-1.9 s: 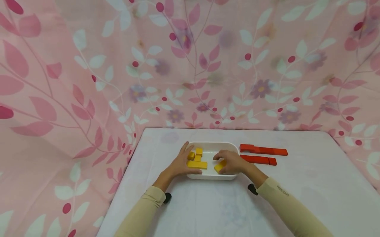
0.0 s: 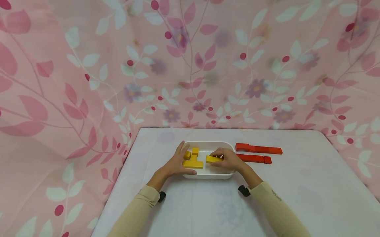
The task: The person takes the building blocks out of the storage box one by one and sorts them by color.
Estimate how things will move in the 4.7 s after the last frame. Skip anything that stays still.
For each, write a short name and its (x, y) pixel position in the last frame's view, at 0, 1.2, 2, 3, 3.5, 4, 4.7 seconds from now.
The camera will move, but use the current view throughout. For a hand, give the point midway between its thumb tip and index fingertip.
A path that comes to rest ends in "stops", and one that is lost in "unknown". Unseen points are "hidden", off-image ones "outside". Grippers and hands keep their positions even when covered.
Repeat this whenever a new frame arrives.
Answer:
long yellow block: (214, 159) (235, 149) (247, 163) (247, 168) stops
right hand: (208, 162) (229, 150) (242, 164) (241, 170) (241, 170) (244, 164) (225, 159)

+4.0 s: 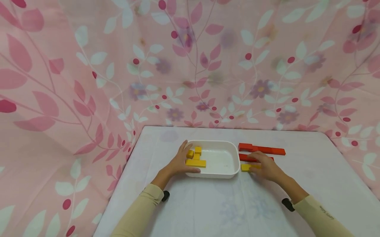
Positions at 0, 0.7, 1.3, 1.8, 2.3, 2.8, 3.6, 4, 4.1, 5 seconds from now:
right hand: (246, 164) (228, 159) (215, 162) (208, 160) (202, 162) (202, 163) (199, 165) (199, 165) (199, 165) (202, 165)

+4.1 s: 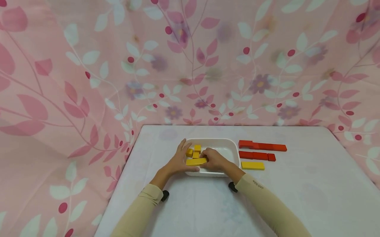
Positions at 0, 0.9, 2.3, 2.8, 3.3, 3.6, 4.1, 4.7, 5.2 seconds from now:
long yellow block: (197, 161) (200, 162) (237, 154) (262, 157) (275, 164) (278, 167) (276, 168) (274, 168) (272, 168)
right hand: (199, 164) (202, 164) (241, 157) (266, 162) (279, 167) (282, 170) (278, 171) (277, 169) (275, 164)

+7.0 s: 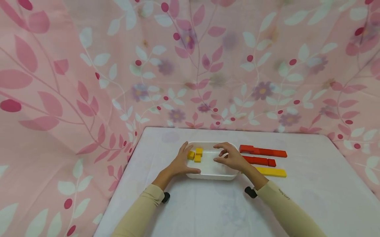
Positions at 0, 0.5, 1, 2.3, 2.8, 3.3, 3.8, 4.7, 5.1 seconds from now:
yellow cube: (200, 151) (200, 151) (200, 151) (201, 153) (201, 154) (201, 154) (201, 152) (211, 152) (222, 154)
right hand: (213, 154) (202, 153) (196, 152) (199, 154) (199, 157) (199, 156) (199, 155) (209, 156) (220, 156)

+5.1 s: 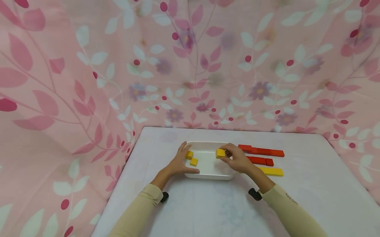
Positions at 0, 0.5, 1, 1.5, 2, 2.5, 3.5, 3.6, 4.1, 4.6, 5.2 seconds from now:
yellow cube: (221, 153) (248, 154) (277, 159) (291, 166) (290, 170) stops
right hand: (219, 156) (247, 156) (276, 162) (290, 169) (290, 173) (287, 172) (271, 155) (264, 155) (230, 154) (205, 153) (193, 153)

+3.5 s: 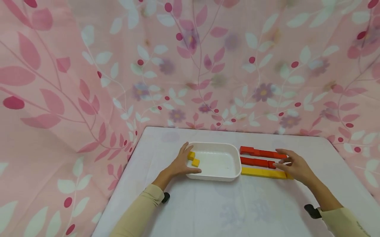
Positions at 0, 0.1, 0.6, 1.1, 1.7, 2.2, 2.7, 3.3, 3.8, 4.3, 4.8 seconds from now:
yellow cube: (192, 155) (192, 155) (192, 155) (192, 155) (192, 155) (192, 155) (192, 155) (193, 155) (194, 154) (196, 151) (203, 150)
right hand: (274, 157) (267, 157) (232, 155) (207, 154) (195, 153) (191, 153) (187, 156) (189, 156) (190, 156) (193, 153) (201, 151)

